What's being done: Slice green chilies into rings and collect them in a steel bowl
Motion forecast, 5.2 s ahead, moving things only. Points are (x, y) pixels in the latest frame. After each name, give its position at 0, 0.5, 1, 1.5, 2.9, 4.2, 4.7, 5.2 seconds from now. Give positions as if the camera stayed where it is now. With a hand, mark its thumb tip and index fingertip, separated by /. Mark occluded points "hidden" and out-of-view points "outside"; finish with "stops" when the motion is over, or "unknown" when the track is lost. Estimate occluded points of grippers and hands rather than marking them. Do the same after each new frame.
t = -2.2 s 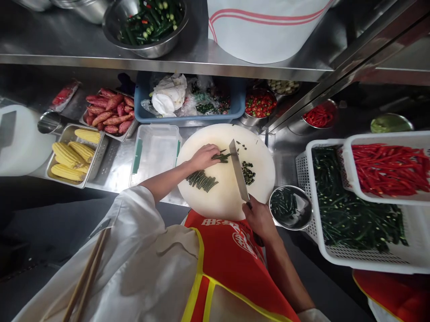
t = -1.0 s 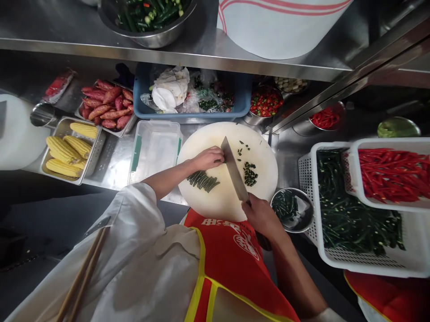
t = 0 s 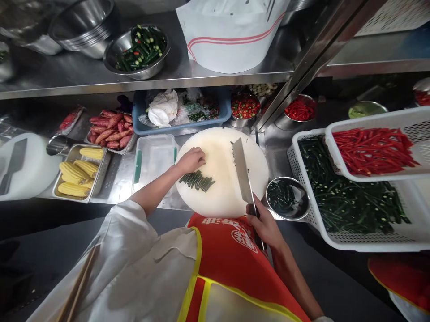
steel cleaver with black handle: (243, 175) (238, 189) (228, 186) (219, 173) (319, 181) (237, 174) (200, 108) (221, 153)
pile of cut green chili segments: (197, 181) (197, 181) (210, 181) (218, 176) (283, 182) stops
pile of small green chili ends: (242, 166) (242, 166) (242, 166) (242, 166) (242, 166) (239, 152) hidden hidden
left hand: (202, 161)/(203, 161) (202, 168)/(204, 161) (217, 188)/(211, 169) (222, 179)/(216, 168) (262, 177)/(265, 177) (247, 156)/(248, 151) (204, 87)/(206, 88) (202, 98)/(198, 105)
right hand: (248, 214)/(244, 199) (253, 228)/(247, 221) (235, 211)/(237, 213) (221, 203)/(226, 205) (325, 223)/(320, 220) (222, 188)/(226, 192) (192, 127)/(196, 128) (207, 176)/(208, 172)

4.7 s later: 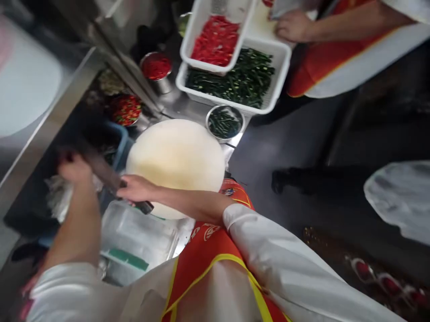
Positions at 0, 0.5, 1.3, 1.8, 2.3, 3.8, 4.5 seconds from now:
steel cleaver with black handle: (104, 170) (172, 171) (173, 171) (160, 171) (148, 161) stops
pile of cut green chili segments: (224, 123) (224, 123) (224, 123) (224, 123) (224, 123) (177, 138) (170, 136)
steel pot of green chilies: (225, 123) (225, 123) (225, 123) (225, 123) (225, 123) (178, 134) (170, 129)
wide shallow steel bowl: outside outside outside (98, 189) (196, 159) (248, 63) (233, 92)
heap of mixed green and red chili pieces: outside outside outside (93, 189) (198, 159) (247, 66) (232, 94)
left hand: (79, 154)/(83, 152) (90, 166)/(98, 173) outside/(6, 213) unknown
right hand: (121, 195)/(125, 191) (188, 201)/(184, 196) (197, 194)/(187, 189) (182, 191)/(175, 182) (215, 172)/(213, 169) (265, 84)/(259, 76) (251, 104)/(242, 97)

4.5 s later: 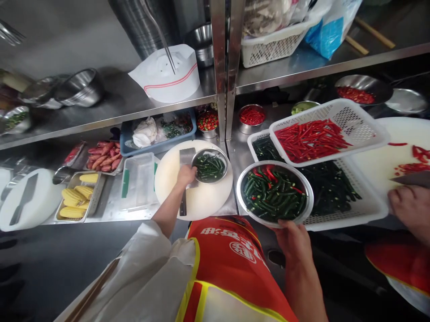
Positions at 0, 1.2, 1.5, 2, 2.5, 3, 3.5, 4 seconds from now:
steel pot of green chilies: (210, 166) (201, 159) (201, 159) (201, 159) (201, 159) (201, 159) (201, 159) hidden
wide shallow steel bowl: (274, 194) (213, 149) (209, 147) (216, 138) (228, 135) (276, 156) (266, 167) (199, 166)
heap of mixed green and red chili pieces: (273, 194) (213, 153) (208, 157) (210, 161) (210, 161) (210, 161) (210, 161) hidden
left hand: (192, 166)/(192, 173) (187, 145)/(192, 142) (185, 147)/(190, 143) (212, 162)/(205, 152) (224, 179)/(222, 165) (227, 161)/(221, 148) (222, 165)/(216, 150) (180, 166)/(186, 167)
right hand: (278, 219)/(280, 204) (228, 158)/(226, 150) (228, 156)/(229, 143) (230, 150)/(234, 136) (237, 149)/(242, 139) (267, 178)/(275, 168) (260, 188)/(267, 182) (224, 180)/(223, 181)

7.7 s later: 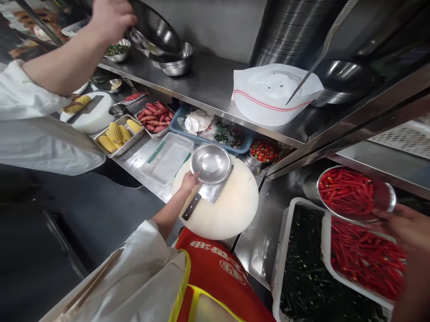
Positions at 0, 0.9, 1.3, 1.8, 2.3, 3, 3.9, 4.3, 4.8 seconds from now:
wide shallow steel bowl: (210, 164) (208, 175) (204, 170) stops
deep steel pot for red chilies: hidden (251, 200) (248, 197) (246, 197) (249, 199) (244, 198) (216, 159) (221, 156) (225, 152)
heap of red chili segments: hidden (251, 198) (246, 195) (251, 198) (253, 200) (240, 196) (190, 162) (184, 164) (180, 160)
left hand: (199, 172)/(198, 174) (193, 172)/(190, 177) (211, 175)/(212, 167) (244, 206)/(253, 202) (246, 195)/(255, 195) (240, 186)/(244, 177) (197, 148)/(205, 154) (195, 149)/(204, 154) (181, 158)/(187, 158)

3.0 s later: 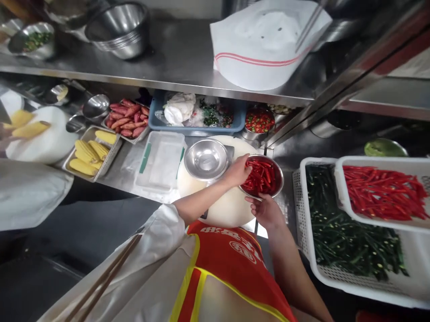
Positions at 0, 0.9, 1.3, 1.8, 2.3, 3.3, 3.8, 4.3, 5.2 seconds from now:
deep steel pot for red chilies: (260, 177) (217, 144) (222, 139) (226, 133) (228, 138) (228, 132) (230, 134) (229, 138) (236, 135)
heap of red chili segments: (259, 177) (212, 155) (209, 160) (203, 159) stops
left hand: (250, 165)/(250, 154) (191, 138)/(201, 142) (189, 141)/(200, 143) (177, 155)/(183, 153) (190, 191)/(196, 190) (196, 174)/(198, 173) (206, 154)/(211, 153) (223, 150)/(223, 150) (217, 157)/(225, 155)
right hand: (256, 194)/(254, 195) (225, 159)/(243, 142) (225, 159)/(244, 141) (225, 158)/(245, 143) (225, 160)/(241, 145) (226, 156)/(240, 140) (226, 158)/(229, 149) (226, 163)/(239, 147) (229, 158)/(233, 150)

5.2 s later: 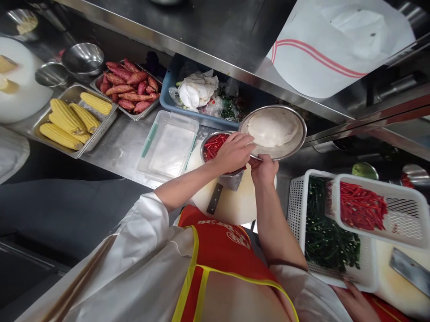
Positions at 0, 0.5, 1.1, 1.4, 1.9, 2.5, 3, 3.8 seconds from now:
deep steel pot for red chilies: (273, 133) (289, 148) (283, 172) (277, 172) (282, 176) (282, 177) (298, 194) (294, 202)
heap of red chili segments: (216, 148) (216, 148) (216, 148) (216, 148) (216, 148) (216, 148) (216, 148) (219, 156)
left hand: (248, 152)/(256, 152) (272, 158)/(273, 161) (285, 177)/(283, 173) (284, 176)/(280, 173) (285, 174)/(284, 175) (295, 187)/(295, 184) (300, 193)/(295, 191) (225, 167)/(221, 167)
right hand: (259, 155)/(263, 148) (270, 171)/(271, 166) (271, 191)/(270, 188) (268, 191)/(266, 188) (269, 194)/(268, 190) (278, 201)/(278, 191) (296, 214)/(293, 207) (288, 217)/(283, 215)

